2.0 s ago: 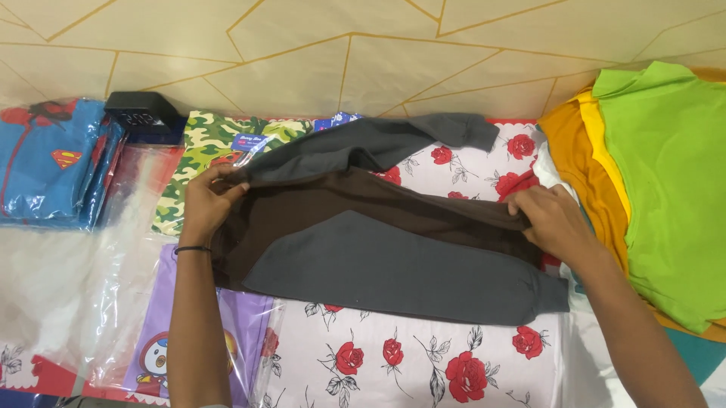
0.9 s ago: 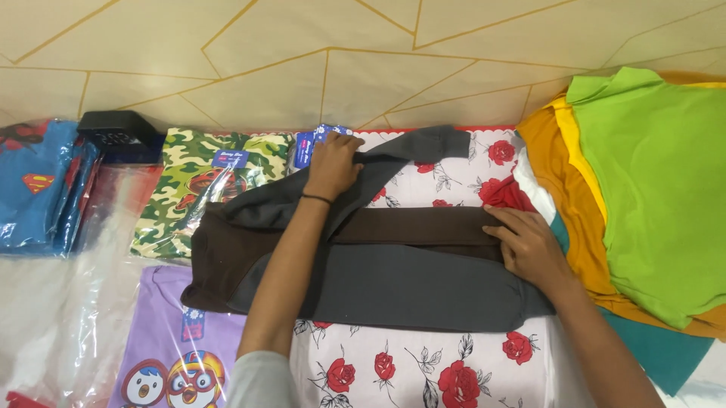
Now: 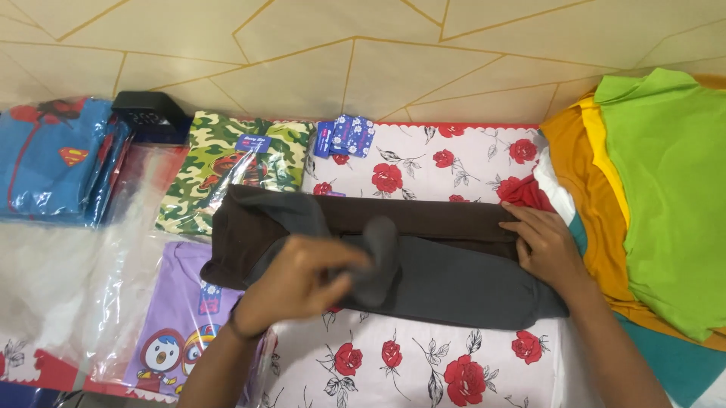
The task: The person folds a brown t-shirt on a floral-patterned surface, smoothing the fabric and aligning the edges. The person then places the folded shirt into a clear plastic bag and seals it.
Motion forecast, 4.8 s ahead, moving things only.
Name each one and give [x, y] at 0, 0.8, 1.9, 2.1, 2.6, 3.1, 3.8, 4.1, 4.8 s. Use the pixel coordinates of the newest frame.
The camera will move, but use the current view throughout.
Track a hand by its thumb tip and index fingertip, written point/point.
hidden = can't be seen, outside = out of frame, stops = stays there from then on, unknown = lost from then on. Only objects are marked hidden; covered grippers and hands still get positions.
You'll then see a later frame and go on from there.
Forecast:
left hand: [352, 277]/[369, 267] [249, 204]/[234, 200] [242, 199]/[231, 192] [240, 199]/[221, 190] [209, 194]/[211, 186] [266, 206]/[265, 196] [244, 205]/[259, 197] [228, 228]/[262, 209] [256, 204]/[259, 200]
right hand: [520, 230]/[503, 228] [522, 225]/[502, 210] [521, 247]/[494, 227] [519, 246]/[495, 230] [494, 260]/[478, 227] [418, 331]/[412, 329] [474, 300]/[470, 265] [471, 301]/[463, 297] [505, 249]/[506, 242]

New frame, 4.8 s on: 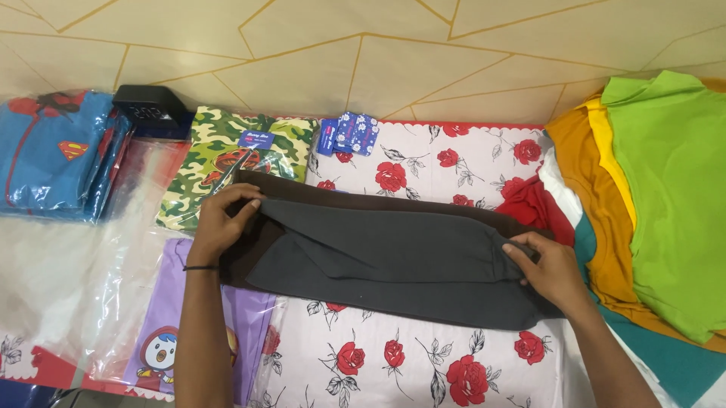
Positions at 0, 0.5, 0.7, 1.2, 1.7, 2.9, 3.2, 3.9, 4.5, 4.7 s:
left hand: [259, 202]/[262, 198] [275, 182]/[275, 178] [278, 182]/[272, 174] [308, 211]/[311, 190] [336, 229]/[320, 194] [312, 221]/[305, 191] [267, 214]/[255, 183] [251, 243]/[207, 238] [264, 207]/[232, 223] [268, 210]/[237, 214]
right hand: [510, 250]/[510, 243] [521, 232]/[523, 232] [518, 241]/[525, 235] [433, 272]/[430, 238] [373, 247]/[384, 207] [451, 278]/[465, 237] [471, 285]/[483, 242] [466, 263]/[470, 231] [460, 230]/[465, 210] [460, 228]/[463, 213]

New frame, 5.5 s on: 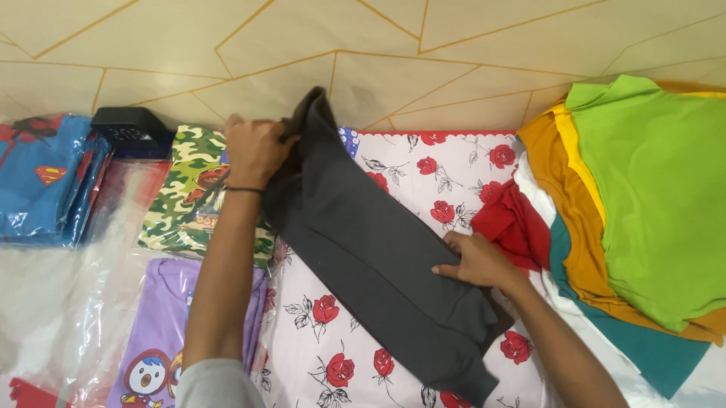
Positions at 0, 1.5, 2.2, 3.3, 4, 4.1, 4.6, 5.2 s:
brown shirt with gray sleeves: [377, 252] [391, 245] [391, 245] [394, 273] [387, 239] [387, 236] [387, 222] [388, 221]
left hand: [296, 139]/[280, 137] [330, 271]/[340, 255] [344, 284]/[363, 268] [363, 339]/[367, 314] [355, 280]/[376, 276] [359, 283]/[371, 265] [332, 201]/[328, 203] [322, 261]/[308, 249]
right hand: [437, 274]/[447, 256] [462, 279]/[441, 278] [444, 271]/[424, 269] [447, 332]/[426, 310] [432, 275]/[422, 274] [426, 276]/[417, 265] [412, 197]/[423, 186] [414, 207]/[430, 184]

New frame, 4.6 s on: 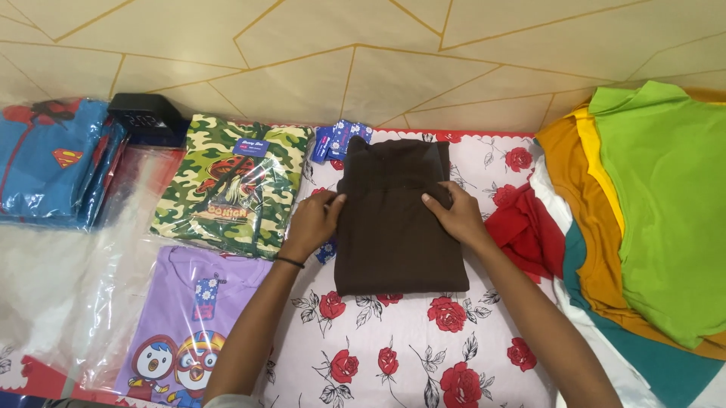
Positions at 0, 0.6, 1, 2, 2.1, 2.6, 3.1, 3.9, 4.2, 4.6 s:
brown shirt with gray sleeves: [398, 221] [399, 220] [400, 220] [400, 218] [402, 214] [402, 207] [403, 216] [408, 228] stops
blue floral clothing tag: [326, 252] [330, 243] [321, 163] hidden hidden hidden hidden hidden hidden hidden
left hand: [344, 197]/[339, 199] [332, 257]/[318, 244] [314, 176]/[306, 167] [358, 199]/[347, 191] [359, 187]/[350, 178] [356, 175]/[339, 172] [365, 230]/[341, 223] [370, 167]/[363, 144] [373, 169]/[366, 153] [358, 166]/[344, 150]
right hand: [424, 197]/[436, 185] [427, 207]/[444, 184] [427, 207]/[442, 186] [442, 198]/[450, 177] [451, 186]/[460, 167] [438, 172]/[457, 160] [434, 229]/[464, 198] [432, 170]/[446, 162] [431, 166]/[435, 148] [438, 166]/[445, 144]

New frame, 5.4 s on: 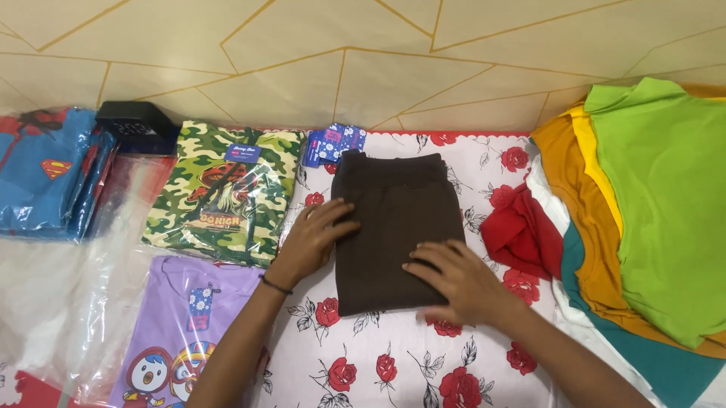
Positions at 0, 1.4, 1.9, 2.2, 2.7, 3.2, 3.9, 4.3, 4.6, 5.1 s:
brown shirt with gray sleeves: [398, 232] [406, 240] [408, 241] [417, 251] [403, 237] [404, 237] [385, 249] [384, 241] stops
left hand: [337, 230]/[357, 226] [326, 258]/[344, 251] [351, 283]/[366, 256] [334, 260]/[347, 238] [364, 165]/[360, 172] [340, 228]/[309, 238] [337, 191]/[312, 186] [322, 186]/[310, 156] [329, 185]/[328, 188] [327, 187]/[332, 186]
right hand: [414, 318]/[407, 267] [485, 277]/[463, 267] [476, 279]/[462, 263] [497, 268]/[490, 244] [475, 226]/[473, 229] [475, 234]/[484, 213] [445, 219]/[442, 211] [427, 194]/[438, 176] [423, 187]/[421, 186] [426, 181]/[426, 182]

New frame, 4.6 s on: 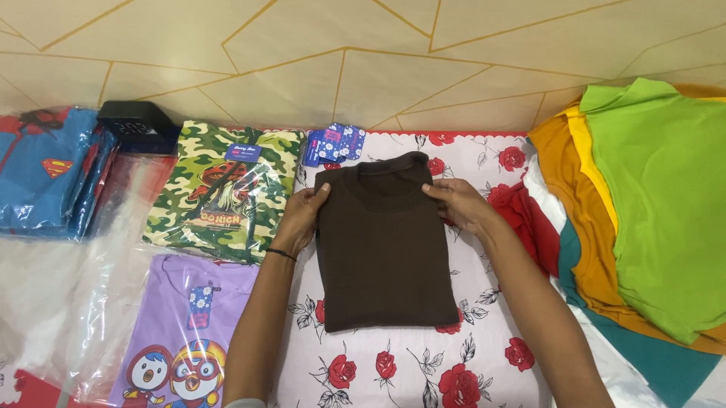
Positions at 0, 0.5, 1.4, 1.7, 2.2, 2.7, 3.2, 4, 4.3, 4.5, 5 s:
left hand: [329, 185]/[327, 188] [327, 187]/[332, 187] [355, 253]/[353, 250] [349, 255]/[351, 253] [356, 291]/[352, 279] [353, 308]/[350, 296] [351, 303]/[349, 288] [335, 219]/[338, 223] [330, 198]/[329, 201] [330, 204]/[331, 204] [307, 187]/[317, 192]
right hand: [422, 186]/[419, 186] [425, 180]/[424, 182] [429, 252]/[423, 253] [424, 257]/[432, 255] [441, 288]/[438, 279] [443, 311]/[434, 290] [454, 293]/[449, 280] [429, 208]/[430, 217] [437, 193]/[438, 196] [431, 195]/[440, 202] [431, 181]/[439, 186]

